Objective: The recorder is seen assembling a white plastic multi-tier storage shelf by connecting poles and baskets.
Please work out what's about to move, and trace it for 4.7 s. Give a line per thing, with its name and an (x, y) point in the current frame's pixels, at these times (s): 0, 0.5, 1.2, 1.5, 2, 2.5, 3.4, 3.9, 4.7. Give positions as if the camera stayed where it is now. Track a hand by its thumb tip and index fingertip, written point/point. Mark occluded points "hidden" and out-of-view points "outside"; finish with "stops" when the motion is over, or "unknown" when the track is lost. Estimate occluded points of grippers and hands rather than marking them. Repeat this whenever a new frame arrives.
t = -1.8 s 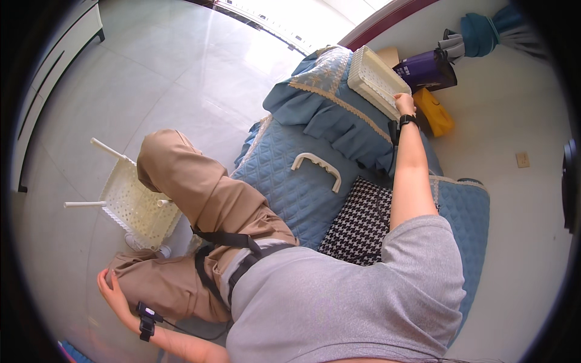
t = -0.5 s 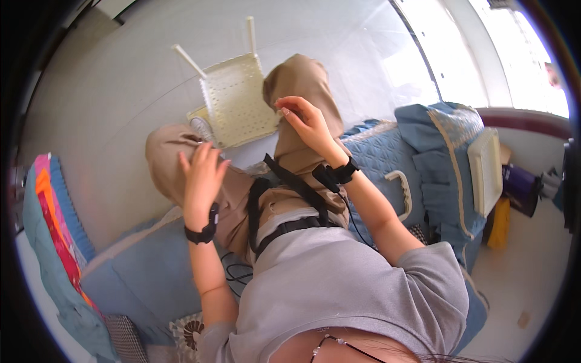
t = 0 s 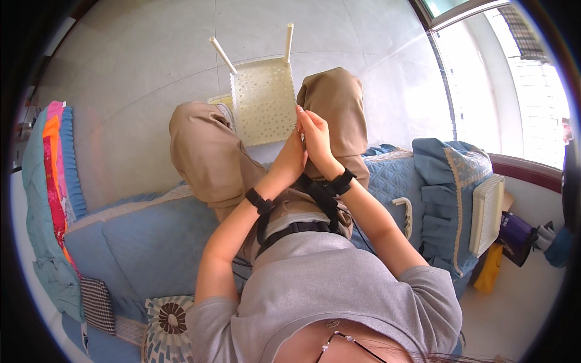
left hand: (311, 150)/(306, 125) (298, 135)/(304, 127) (279, 155)/(290, 147) (262, 125)/(265, 122) (221, 108)/(227, 99) (222, 108)/(226, 104) (218, 101)/(219, 98) (214, 109)/(213, 103) (230, 77)/(233, 96)
right hand: (300, 109)/(301, 129) (313, 104)/(308, 111) (338, 58)/(332, 54) (343, 60)/(340, 56) (333, 91)/(329, 85) (330, 88)/(323, 84) (324, 88)/(317, 84) stops

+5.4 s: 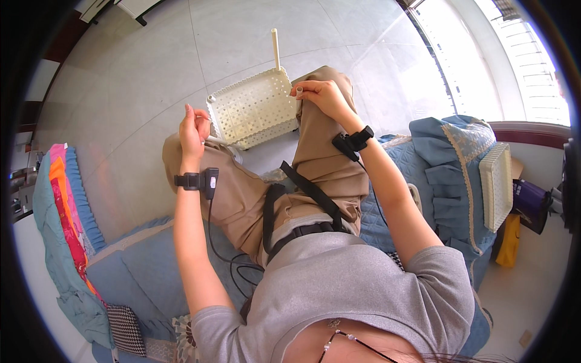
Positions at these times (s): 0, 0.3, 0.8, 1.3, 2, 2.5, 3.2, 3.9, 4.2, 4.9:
white plastic basket shelf with poles: (253, 107) (252, 108) (252, 108) (253, 108) (255, 105) (253, 105) (248, 107) (254, 126) (255, 109) (247, 113)
white plastic pole: (276, 49) (276, 49) (276, 49) (276, 49) (276, 49) (276, 49) (276, 49) (299, 131) (322, 127) (335, 165)
left hand: (188, 105)/(210, 113) (178, 106)/(195, 111) (186, 107)/(200, 114) (211, 141)/(212, 135) (212, 128)/(207, 125) (213, 125)/(213, 126) (277, 112)/(278, 103) (195, 112)/(210, 140) (154, 141)/(186, 159) (216, 215)/(241, 206)
right hand: (303, 93)/(298, 88) (303, 93)/(298, 89) (304, 92)/(298, 89) (301, 91)/(297, 88) (303, 89)/(298, 85) (301, 90)/(296, 86) (272, 104)/(270, 94) (287, 91)/(309, 107) (328, 112)/(347, 128) (335, 205)/(355, 172)

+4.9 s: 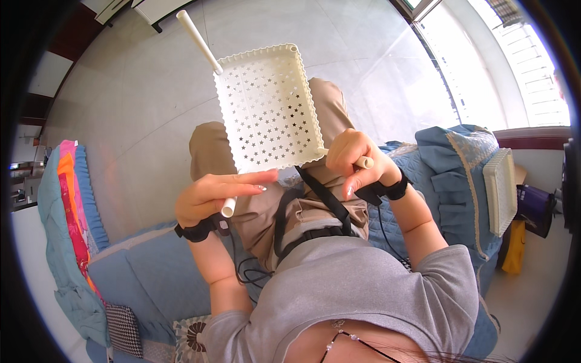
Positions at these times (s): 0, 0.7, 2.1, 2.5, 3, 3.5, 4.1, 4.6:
white plastic pole: (348, 158) (350, 155) (344, 138) (327, 145) (332, 134) (320, 127) (322, 132) (326, 125)
left hand: (234, 202)/(259, 195) (271, 219)/(275, 213) (256, 152)/(252, 163) (248, 145)/(247, 163) stops
right hand: (347, 197)/(365, 169) (335, 155)/(342, 162) (373, 103)/(368, 150) (359, 125)/(331, 154) (332, 129)/(326, 131) (360, 101)/(343, 132) (318, 113)/(330, 141) (339, 125)/(317, 132)

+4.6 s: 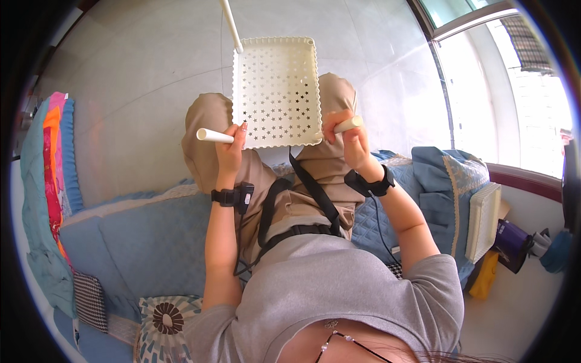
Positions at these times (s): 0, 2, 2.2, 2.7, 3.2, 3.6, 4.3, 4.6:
right hand: (358, 129)/(330, 130) (312, 106)/(327, 145) (320, 110)/(332, 139) (342, 118)/(325, 138) (326, 138)/(320, 134) (325, 138)/(322, 138) (321, 135)/(321, 129) (347, 130)/(338, 118)

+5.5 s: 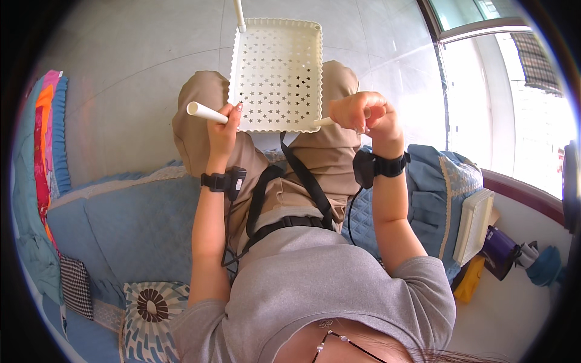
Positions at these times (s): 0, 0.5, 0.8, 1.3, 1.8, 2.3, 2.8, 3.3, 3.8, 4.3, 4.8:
right hand: (380, 115)/(368, 130) (379, 112)/(347, 117) (355, 121)/(353, 117) (371, 119)/(352, 111) (367, 109)/(353, 99) (349, 114)/(344, 107) (348, 110)/(352, 103) (335, 116)/(333, 109) (332, 116)/(332, 106) (326, 117)/(331, 108) (326, 124)/(326, 114)

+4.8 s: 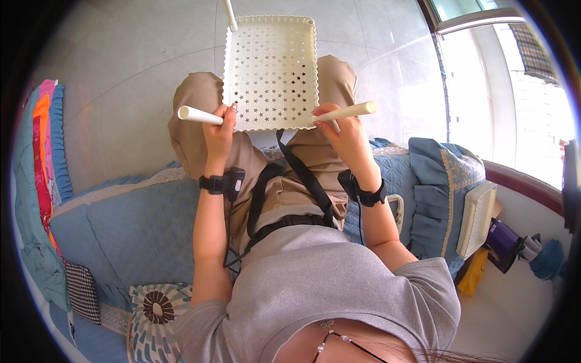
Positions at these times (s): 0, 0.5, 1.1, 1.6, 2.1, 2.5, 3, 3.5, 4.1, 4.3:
white plastic basket shelf with poles: (271, 74) (270, 74) (268, 75) (259, 74) (265, 72) (261, 69) (264, 71) (264, 70) (259, 71) (269, 72)
white plastic pole: (345, 113) (345, 106) (349, 70) (421, 58) (485, 217) (472, 216) (472, 211) (472, 215) hidden hidden
left hand: (237, 104)/(233, 123) (237, 102)/(232, 122) (234, 104)/(229, 124) (213, 113)/(218, 114) (218, 110)/(220, 118) (214, 107)/(214, 122) (215, 107)/(215, 121) (216, 108)/(216, 122) (210, 111)/(215, 112) (223, 111)/(226, 116)
right hand: (323, 121)/(323, 110) (314, 121)/(331, 114) (318, 113)/(327, 112) (426, 105)/(432, 96) (482, 244)/(486, 239) (476, 238)/(477, 235) (484, 215)/(477, 214) (486, 205)/(477, 201) (495, 197)/(495, 194) (443, 142)/(446, 135)

